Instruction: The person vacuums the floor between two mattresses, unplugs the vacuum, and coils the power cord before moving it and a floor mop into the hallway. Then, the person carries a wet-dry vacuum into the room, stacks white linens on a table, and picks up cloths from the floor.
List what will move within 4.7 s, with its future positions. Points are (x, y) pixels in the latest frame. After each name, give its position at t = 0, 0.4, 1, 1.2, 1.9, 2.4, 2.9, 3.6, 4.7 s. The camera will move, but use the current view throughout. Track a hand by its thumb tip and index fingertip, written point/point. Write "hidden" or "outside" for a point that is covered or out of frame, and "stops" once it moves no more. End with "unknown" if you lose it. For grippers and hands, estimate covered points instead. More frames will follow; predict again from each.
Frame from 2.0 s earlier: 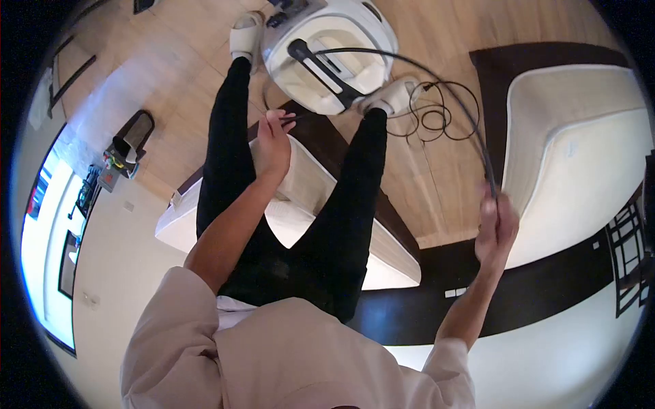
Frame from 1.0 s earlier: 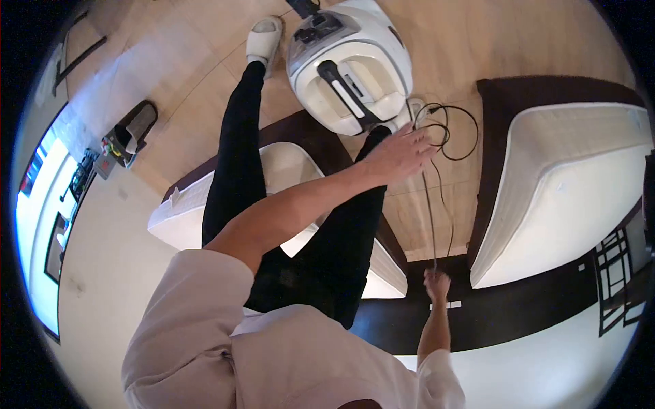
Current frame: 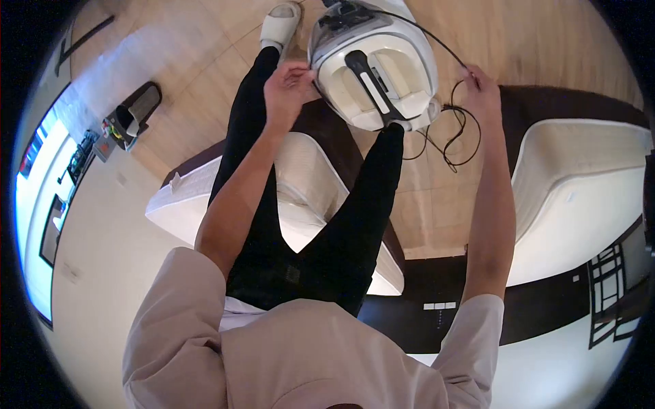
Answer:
black power cord: (455, 77) (461, 144) (437, 228) (455, 191) (458, 95) (430, 214) (463, 91) (450, 146) (483, 41)
left hand: (313, 70)/(308, 64) (339, 72)/(333, 60) (388, 180)/(391, 173) (353, 149)/(355, 146) (317, 55)/(312, 52) (415, 171)/(426, 157) (323, 109)/(323, 109) (361, 66)/(359, 51) (299, 66)/(299, 67)
right hand: (466, 68)/(468, 67) (457, 185)/(456, 186) (483, 305)/(480, 306) (539, 253)/(535, 245) (483, 123)/(486, 122) (444, 300)/(444, 304) (486, 109)/(484, 104) (452, 182)/(453, 181) (525, 75)/(525, 75)

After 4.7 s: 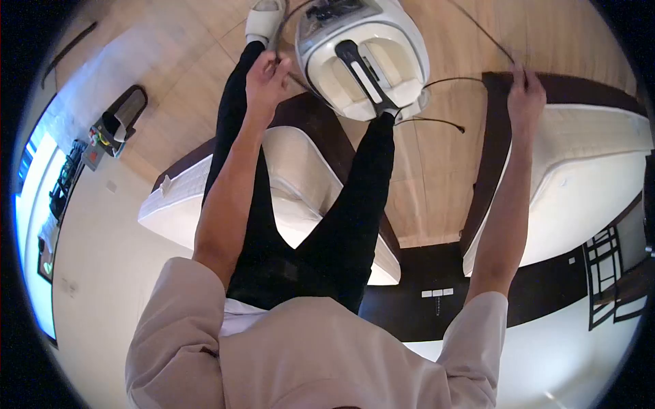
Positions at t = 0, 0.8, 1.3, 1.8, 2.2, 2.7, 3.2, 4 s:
black power cord: (476, 29) (433, 182) (424, 208) (420, 21) (428, 88) (422, 196) (404, 157) (362, 24)
left hand: (288, 58)/(288, 60) (427, 127)/(435, 115) (334, 124)/(334, 123) (301, 61)/(297, 55) (305, 54)/(300, 48) (401, 156)/(412, 148) (324, 130)/(327, 129) (305, 47)/(302, 41)
right hand: (518, 62)/(518, 62) (427, 246)/(428, 251) (495, 251)/(496, 245) (459, 54)/(461, 52) (438, 135)/(438, 137) (432, 261)/(434, 266) (451, 181)/(451, 175) (424, 37)/(445, 44)

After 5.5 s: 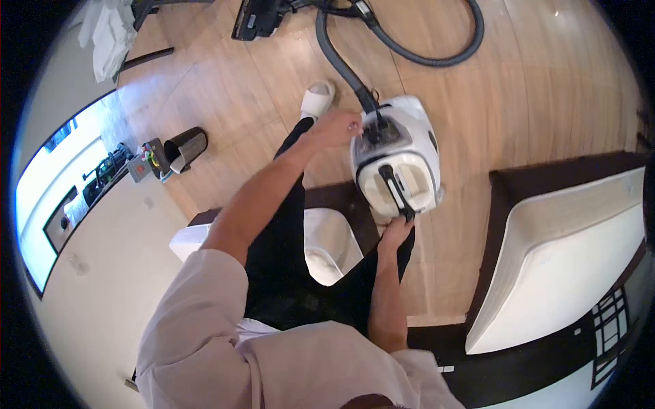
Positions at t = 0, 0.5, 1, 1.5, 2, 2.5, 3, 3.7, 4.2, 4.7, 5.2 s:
white canister vacuum cleaner: (397, 158) (392, 150) (389, 139) (394, 139) (399, 150) (400, 152) (397, 150) (397, 150) (394, 149) (397, 147) (379, 133)
vacuum hose with handle and floor nozzle: (353, 12) outside (338, 2) outside outside outside (180, 13) (64, 174) (71, 272) (97, 354) (115, 388)
left hand: (360, 129)/(356, 125) outside (329, 7)/outside outside outside (195, 10)/(194, 9) (195, 30)/(192, 29) (88, 160)/(89, 159) (86, 246)/(90, 245) (99, 323)/(100, 317) (106, 363)/(101, 352)
right hand: (404, 210)/(403, 207) (406, 182)/(403, 174) (404, 176)/(406, 176) (405, 169)/(404, 174) (410, 173)/(400, 178) (407, 179)/(396, 178) (410, 191)/(413, 203) (415, 186)/(421, 182) (411, 184)/(439, 189) (416, 184)/(441, 192) (404, 175)/(425, 184)

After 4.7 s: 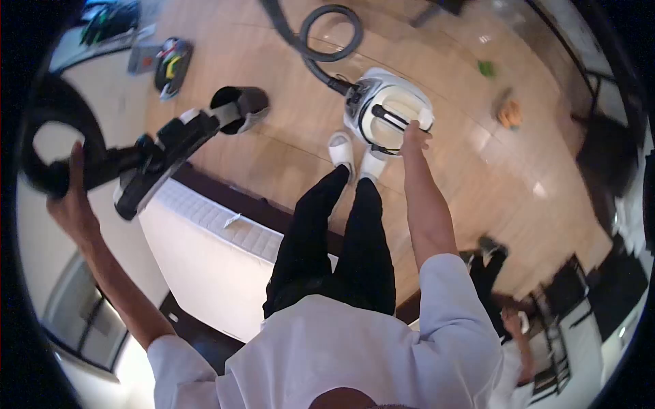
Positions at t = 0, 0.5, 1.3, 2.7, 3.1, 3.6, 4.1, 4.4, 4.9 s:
white canister vacuum cleaner: (389, 110) (380, 101) (314, 32) outside outside outside outside outside outside
vacuum hose with handle and floor nozzle: (63, 138) (53, 171) (98, 32) hidden hidden hidden hidden hidden hidden
left hand: (77, 148)/(78, 153) (62, 171)/(54, 182) (95, 14)/(86, 37) unknown
right hand: (412, 119)/(426, 134) (406, 108)/(415, 125) (334, 34)/(329, 43) outside outside outside outside outside outside

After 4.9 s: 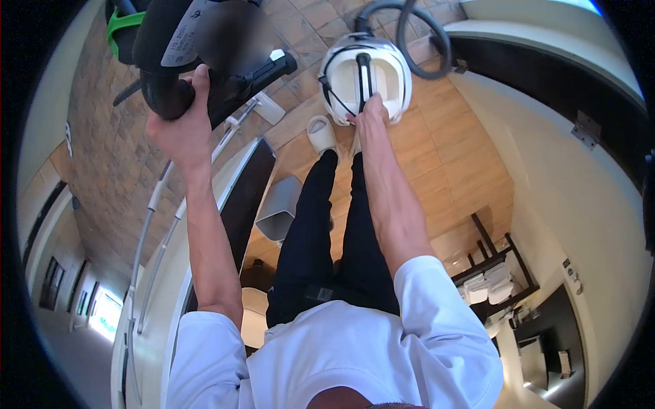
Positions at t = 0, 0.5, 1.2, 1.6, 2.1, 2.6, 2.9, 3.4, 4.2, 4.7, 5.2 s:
white canister vacuum cleaner: (365, 79) (335, 40) (310, 14) outside outside outside outside outside outside stops
vacuum hose with handle and floor nozzle: (189, 46) (136, 32) (156, 32) (149, 46) (180, 23) outside outside outside hidden hidden hidden
left hand: (207, 69)/(191, 77) (167, 41)/(152, 63) (179, 59)/(167, 75) (195, 69)/(182, 70) (221, 45)/(207, 45) (233, 4)/(227, 16) outside/(214, 4) outside unknown
right hand: (376, 92)/(375, 102) (353, 42)/(374, 60) (313, 13)/(306, 18) (301, 3)/(295, 10) outside outside outside outside unknown

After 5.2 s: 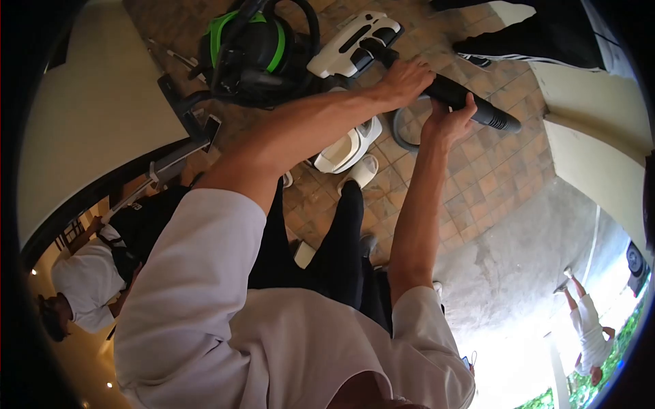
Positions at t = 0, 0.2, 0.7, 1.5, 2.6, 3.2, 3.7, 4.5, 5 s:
vacuum hose with handle and floor nozzle: (446, 92) (436, 89) (422, 100) (408, 88) (323, 88) stops
left hand: (417, 82)/(429, 74) (413, 78)/(423, 73) (406, 96)/(410, 92) (381, 80)/(389, 74) (223, 207)/(225, 204) (116, 210)/(117, 205) (88, 142)/(91, 136) (103, 55)/(106, 57) (126, 48)/(130, 47)
right hand: (470, 93)/(469, 93) (455, 90)/(454, 90) (438, 107)/(433, 101) (415, 85)/(413, 87) (303, 160)/(307, 163) (101, 170)/(104, 155) (104, 47)/(116, 33) (75, 47)/(77, 47) (113, 57)/(117, 56)

